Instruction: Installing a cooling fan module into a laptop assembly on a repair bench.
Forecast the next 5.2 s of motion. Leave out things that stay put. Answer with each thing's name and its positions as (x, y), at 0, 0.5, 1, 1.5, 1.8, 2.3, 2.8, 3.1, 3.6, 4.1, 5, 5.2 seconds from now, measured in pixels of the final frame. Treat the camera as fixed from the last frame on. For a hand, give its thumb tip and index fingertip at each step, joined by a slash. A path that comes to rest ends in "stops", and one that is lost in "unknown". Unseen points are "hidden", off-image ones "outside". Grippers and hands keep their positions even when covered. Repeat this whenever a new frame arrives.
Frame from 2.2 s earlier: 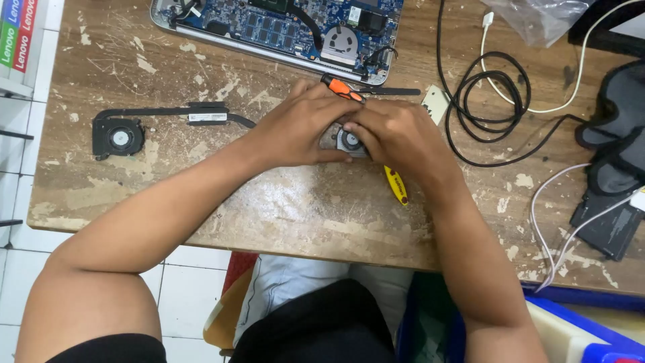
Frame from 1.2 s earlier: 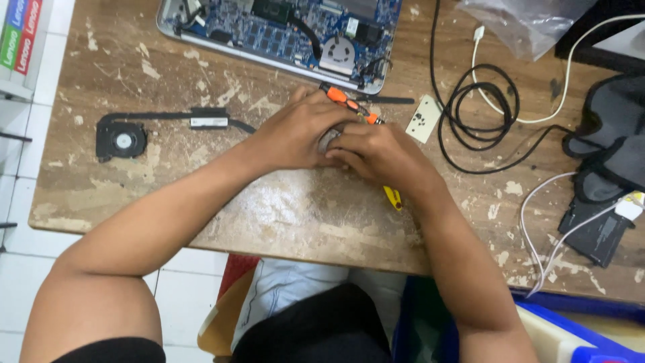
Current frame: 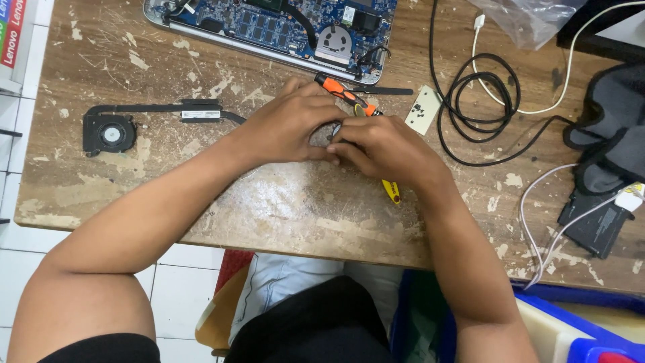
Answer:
left hand: (336, 162)/(343, 126) (331, 160)/(339, 131) (326, 161)/(344, 129) (326, 158)/(347, 123) (325, 151)/(348, 118) stops
right hand: (333, 150)/(338, 156) (335, 141)/(340, 149) (333, 155)/(333, 157) (339, 147)/(343, 151) (350, 140)/(355, 144) (347, 143)/(351, 144) (351, 144)/(352, 144) (352, 130)/(353, 130) (348, 148)/(346, 148) (348, 138)/(350, 140) (343, 125)/(347, 125) (347, 131)/(353, 133)

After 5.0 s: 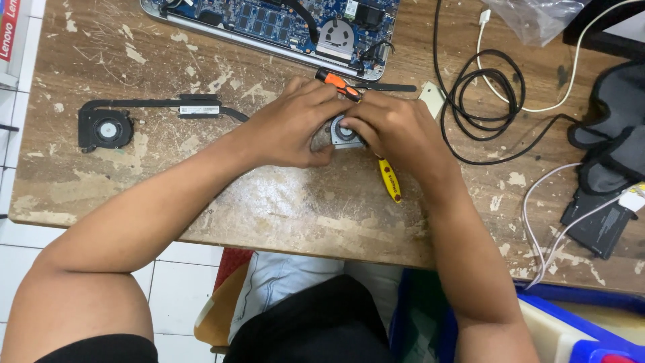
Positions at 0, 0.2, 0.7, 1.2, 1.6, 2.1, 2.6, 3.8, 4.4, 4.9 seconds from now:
left hand: (326, 149)/(350, 112) (325, 150)/(347, 118) (327, 149)/(354, 106) (326, 148)/(359, 95) (325, 146)/(360, 95) (324, 147)/(356, 96) (334, 159)/(357, 109) (333, 159)/(353, 106) (330, 156)/(352, 105) (338, 158)/(356, 110)
right hand: (344, 122)/(349, 122) (349, 128)/(355, 130) (340, 135)/(340, 136) (342, 118)/(348, 121) (333, 138)/(332, 139) (353, 118)/(359, 123) (349, 142)/(351, 140) (330, 147)/(334, 145) (331, 133)/(334, 129) (332, 145)/(343, 148)

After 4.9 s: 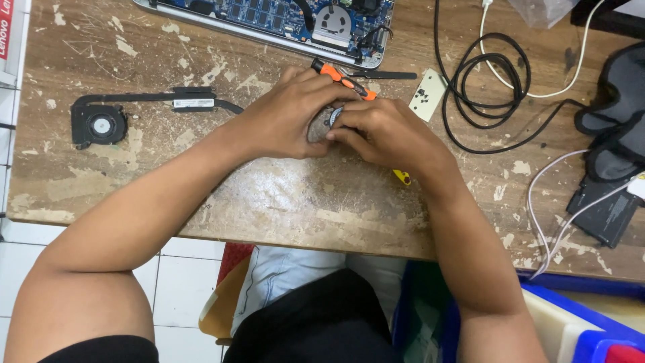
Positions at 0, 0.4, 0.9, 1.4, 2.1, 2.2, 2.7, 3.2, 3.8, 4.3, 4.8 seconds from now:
small silver cooling fan: (336, 118) (338, 131) (336, 119) (341, 120) (345, 122) (344, 122) (345, 122) (346, 123) (338, 129) (344, 124) (342, 125)
left hand: (337, 150)/(355, 100) (332, 152)/(352, 103) (337, 150)/(353, 107) (338, 151)/(358, 98) (336, 152)/(357, 98) (336, 152)/(358, 99) (336, 151)/(357, 100) (333, 148)/(357, 101) (321, 141)/(352, 92) (322, 142)/(354, 92) (335, 151)/(346, 106)
right hand: (331, 137)/(342, 140) (331, 124)/(336, 122) (329, 139)/(343, 143) (336, 143)/(344, 146) (349, 125)/(365, 126) (348, 126)/(364, 126) (352, 121)/(375, 124) (351, 119)/(359, 113) (327, 127)/(330, 126) (348, 110)/(354, 111) (347, 118)/(346, 113)

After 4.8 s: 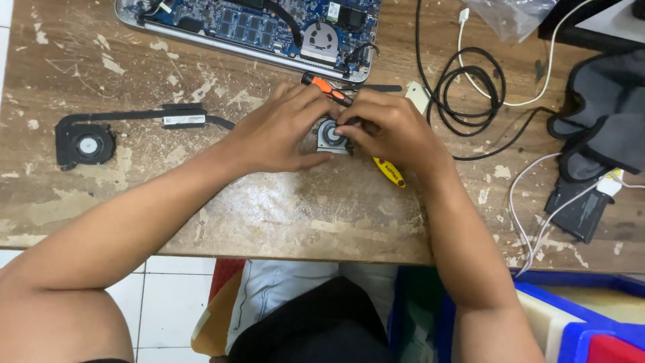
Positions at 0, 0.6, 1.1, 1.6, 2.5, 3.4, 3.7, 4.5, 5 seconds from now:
small black brush: hidden (353, 118) (356, 125) hidden hidden (352, 144) (346, 149) (350, 133) (353, 123)
right hand: (337, 129)/(336, 124) (340, 128)/(341, 126) (336, 136)/(340, 130) (329, 135)/(330, 125) (335, 128)/(337, 127) (338, 157)/(335, 150) (326, 156)/(322, 155) (330, 131)/(332, 128) (336, 129)/(340, 124)

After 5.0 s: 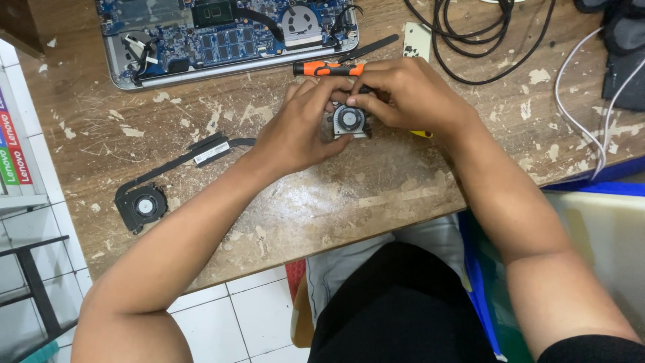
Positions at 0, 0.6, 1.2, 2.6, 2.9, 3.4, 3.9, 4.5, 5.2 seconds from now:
small black brush: (363, 91) (367, 103) (357, 118) hidden hidden (360, 118) (365, 114) (367, 110) (369, 105)
left hand: (352, 144)/(352, 86) (352, 146)/(353, 90) (346, 140)/(351, 88) (352, 146)/(349, 84) (347, 142)/(342, 94) (346, 144)/(342, 104) (346, 143)/(347, 104) stops
right hand: (348, 104)/(351, 96) (355, 122)/(357, 119) (339, 131)/(336, 131) (340, 118)/(336, 113) (337, 122)/(339, 123) (345, 131)/(346, 133) (352, 127)/(350, 130) (347, 115)/(348, 112) (353, 116)/(360, 117)

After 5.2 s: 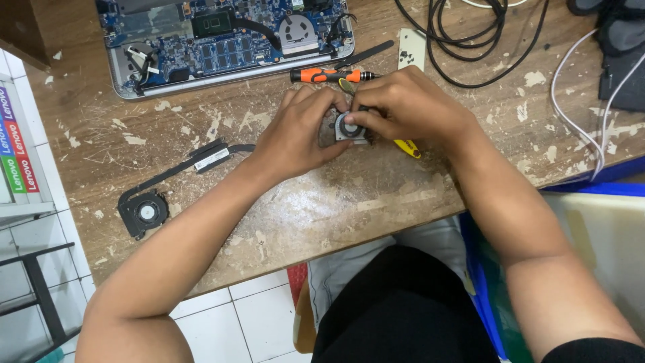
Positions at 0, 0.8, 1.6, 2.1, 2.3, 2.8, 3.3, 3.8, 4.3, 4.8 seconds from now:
small silver cooling fan: (350, 127) (344, 124) (339, 129) (361, 141) (361, 140) (365, 153) stops
small black brush: (365, 109) (372, 93) (370, 100) (381, 92) (402, 108) (390, 159) (386, 152) (406, 181) (390, 155) hidden
black heatsink and fan assembly: (195, 160) (195, 160) (174, 170) stops
left hand: (347, 147)/(343, 111) (344, 137)/(346, 100) (339, 142)/(349, 106) (355, 159)/(347, 101) (356, 160)/(360, 119) (355, 165)/(375, 135) (349, 164)/(377, 137) (348, 154)/(379, 131) stops
right hand: (349, 120)/(357, 122) (349, 106)/(356, 101) (351, 110)/(356, 106) (357, 103)/(361, 96) (387, 103)/(387, 107) (369, 157)/(371, 151) (376, 152)/(370, 147) (403, 179)/(394, 173) (374, 152)/(372, 146) (382, 144)/(380, 138)

